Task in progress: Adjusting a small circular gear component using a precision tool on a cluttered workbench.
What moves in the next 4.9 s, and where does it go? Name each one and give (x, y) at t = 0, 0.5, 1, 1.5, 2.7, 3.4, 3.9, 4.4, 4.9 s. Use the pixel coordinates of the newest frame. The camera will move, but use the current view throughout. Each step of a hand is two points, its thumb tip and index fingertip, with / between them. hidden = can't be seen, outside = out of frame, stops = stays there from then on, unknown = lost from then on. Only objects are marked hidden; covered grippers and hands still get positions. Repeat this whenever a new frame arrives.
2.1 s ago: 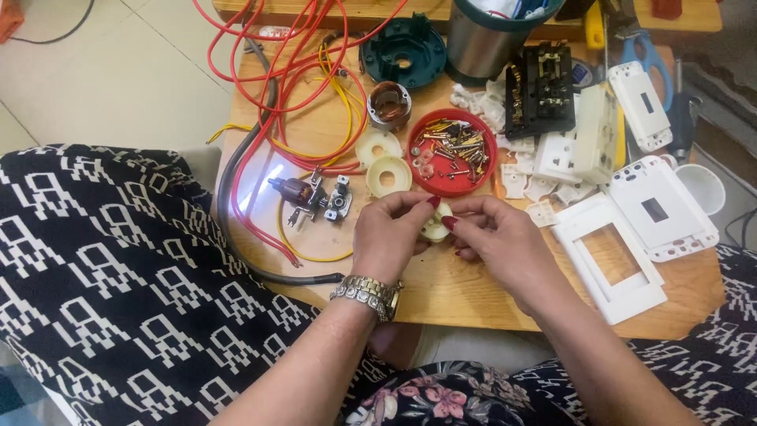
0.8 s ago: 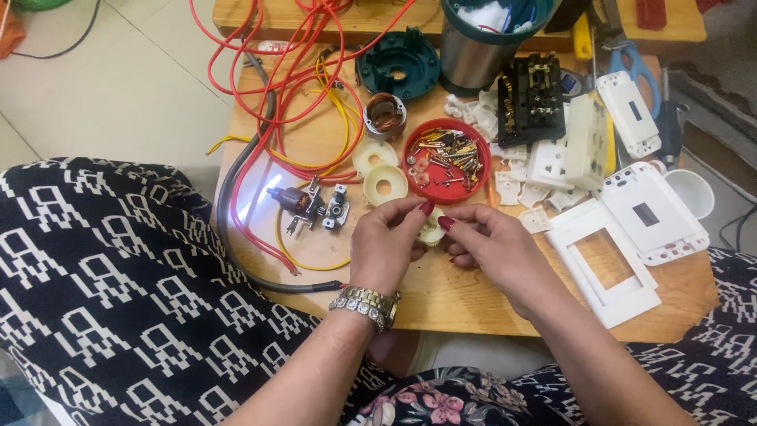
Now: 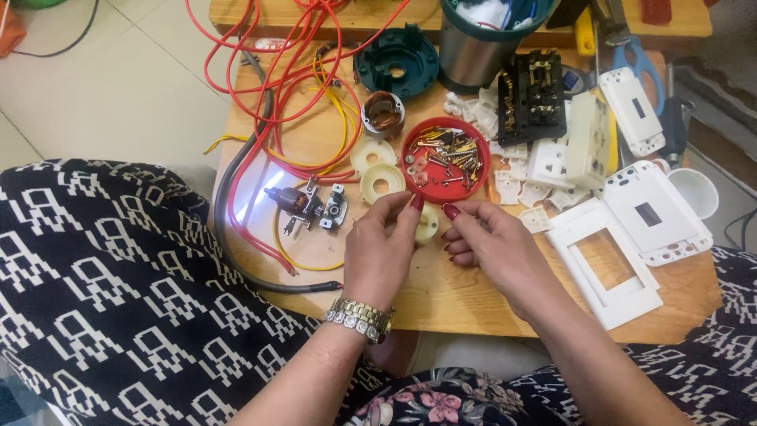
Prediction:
left hand: (414, 206)/(410, 201) (395, 197)/(409, 190) (397, 211)/(408, 194) (399, 222)/(410, 194) (403, 222)/(406, 197) (414, 234)/(405, 202) (436, 257)/(410, 201) (429, 246)/(411, 192) (428, 243)/(413, 195)
right hand: (451, 213)/(446, 215) (462, 200)/(442, 209) (450, 209)/(435, 214) (448, 223)/(434, 212) (450, 217)/(446, 221) (451, 220)/(445, 225) (458, 220)/(448, 226) (460, 207)/(442, 215) (460, 206)/(441, 213)

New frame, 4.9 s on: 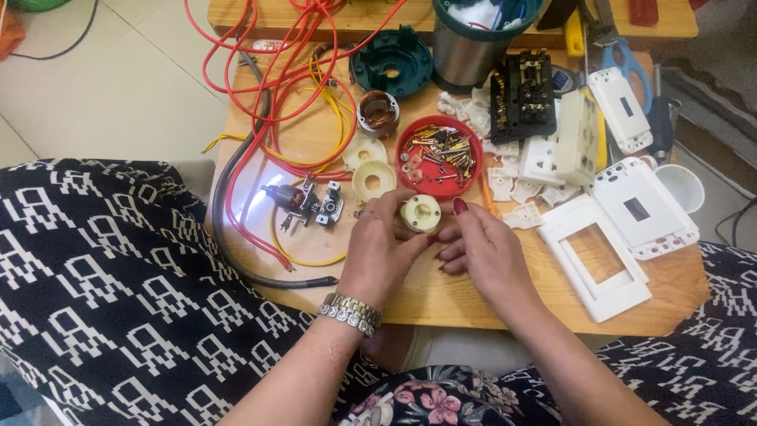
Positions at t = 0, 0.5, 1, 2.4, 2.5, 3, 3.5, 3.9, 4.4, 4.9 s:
cream round plastic gear-like component: (420, 213) (422, 217) (427, 219) (430, 217) (431, 219) (435, 220) stops
left hand: (427, 241)/(411, 193) (434, 244)/(416, 199) (438, 248)/(419, 197) (434, 241)/(419, 197) (432, 241)/(419, 199) (427, 222)/(414, 194) (412, 207)/(418, 204) (425, 216)/(419, 207) stops

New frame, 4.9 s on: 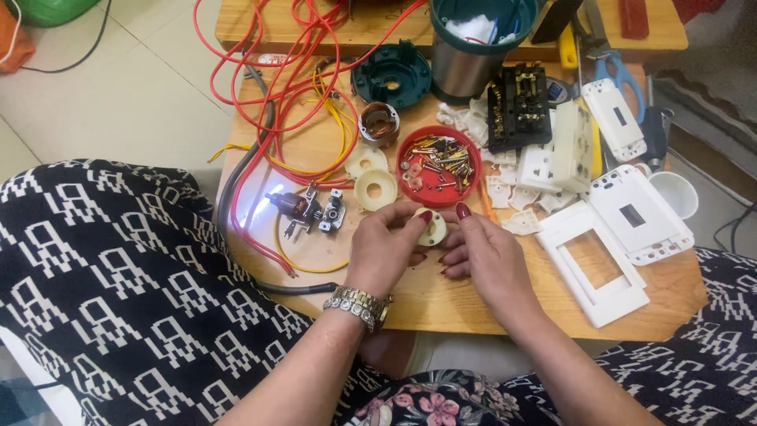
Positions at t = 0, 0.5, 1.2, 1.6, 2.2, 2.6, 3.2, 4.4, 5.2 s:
orange screwdriver: (487, 205) (487, 205) (487, 205) (489, 221) (485, 239) (474, 251) (469, 252) stops
right hand: (460, 207)/(439, 220) (459, 211)/(439, 222) (468, 223)/(467, 221) (484, 240)/(498, 211) (488, 266)/(494, 237) (486, 276)/(478, 255) (480, 273)/(474, 259) (486, 268)/(471, 252) (488, 264)/(466, 246)

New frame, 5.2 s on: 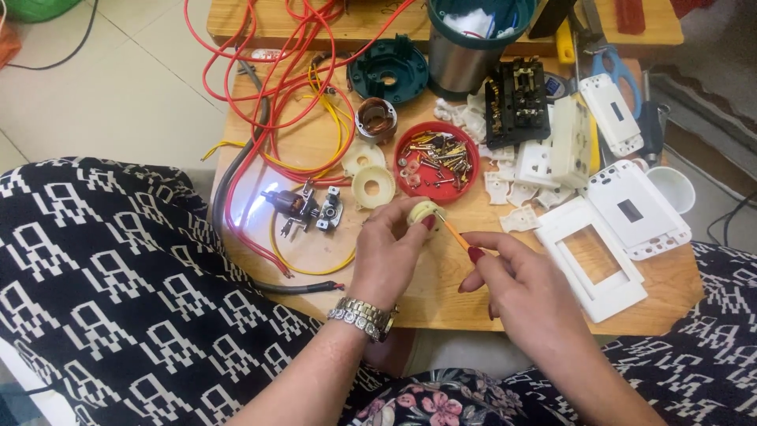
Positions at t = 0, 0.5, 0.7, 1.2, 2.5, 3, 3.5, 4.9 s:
orange screwdriver: (466, 248) (462, 248) (468, 253) (461, 248) (459, 248) (456, 244) (459, 246) (480, 274)
right hand: (486, 263)/(464, 245) (479, 257)/(460, 244) (464, 266)/(465, 253) (480, 263)/(456, 242) (463, 263)/(454, 243) (466, 258)/(447, 234) (452, 263)/(449, 233) (468, 244)/(432, 241)

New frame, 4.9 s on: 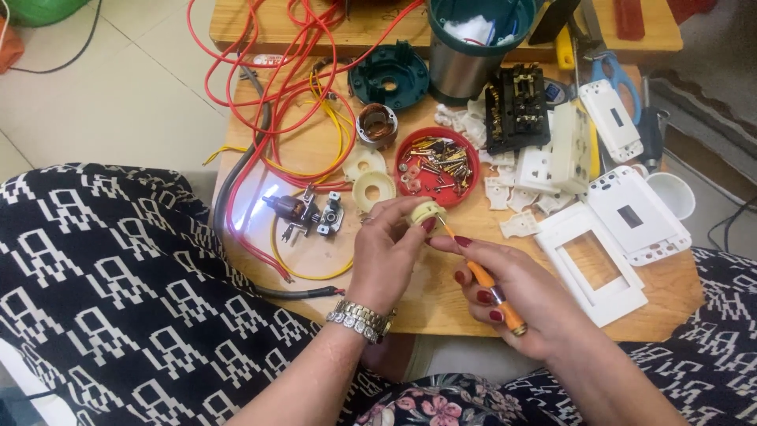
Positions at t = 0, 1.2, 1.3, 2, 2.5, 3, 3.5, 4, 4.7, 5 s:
orange screwdriver: (480, 275) (459, 247) (467, 261) (480, 276) (473, 282) (477, 282) (480, 280) (502, 252) (492, 240) (497, 241)
left hand: (427, 226)/(429, 204) (428, 227)/(427, 201) (428, 226)/(427, 201) (424, 229)/(428, 206) (425, 230)/(429, 208) (424, 232)/(426, 210) (427, 230)/(429, 211) (419, 210)/(415, 197) (434, 214)/(431, 196) (433, 213)/(430, 197)
right hand: (468, 245)/(433, 242) (460, 257)/(449, 257) (460, 252)/(445, 254) (462, 242)/(433, 251) (460, 245)/(430, 261) (458, 244)/(429, 253) (464, 243)/(440, 246) (471, 222)/(470, 224) (454, 215)/(460, 208) (458, 213)/(463, 204)

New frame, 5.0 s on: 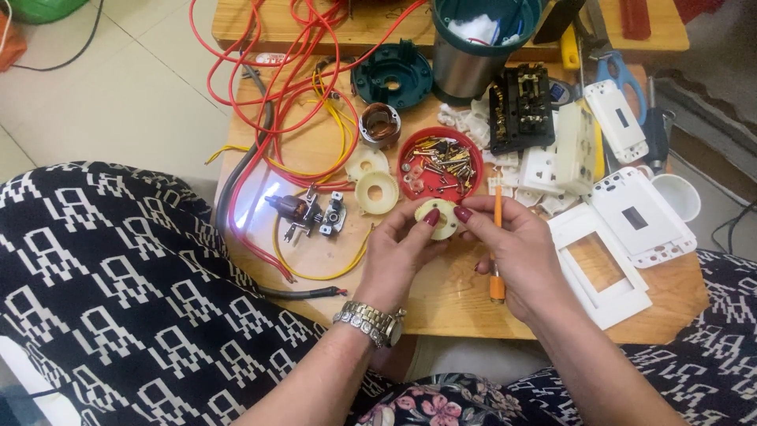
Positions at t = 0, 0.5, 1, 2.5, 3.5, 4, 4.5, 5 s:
cream round plastic gear-like component: (438, 218) (429, 209) (444, 209) (451, 218) (434, 208) (420, 211) stops
orange screwdriver: (498, 240) (477, 255) (493, 242) (504, 241) (512, 245) (466, 257) (460, 252) (461, 250)
left hand: (435, 212)/(431, 197) (424, 208)/(417, 198) (445, 217)/(431, 196) (439, 213)/(436, 203) (434, 213)/(427, 193) (421, 223)/(414, 202) stops
right hand: (460, 212)/(465, 204) (440, 229)/(444, 223) (461, 214)/(459, 207) (468, 215)/(466, 210) (493, 245)/(489, 221) (477, 276)/(460, 241) (469, 267)/(449, 234) (475, 260)/(451, 234)

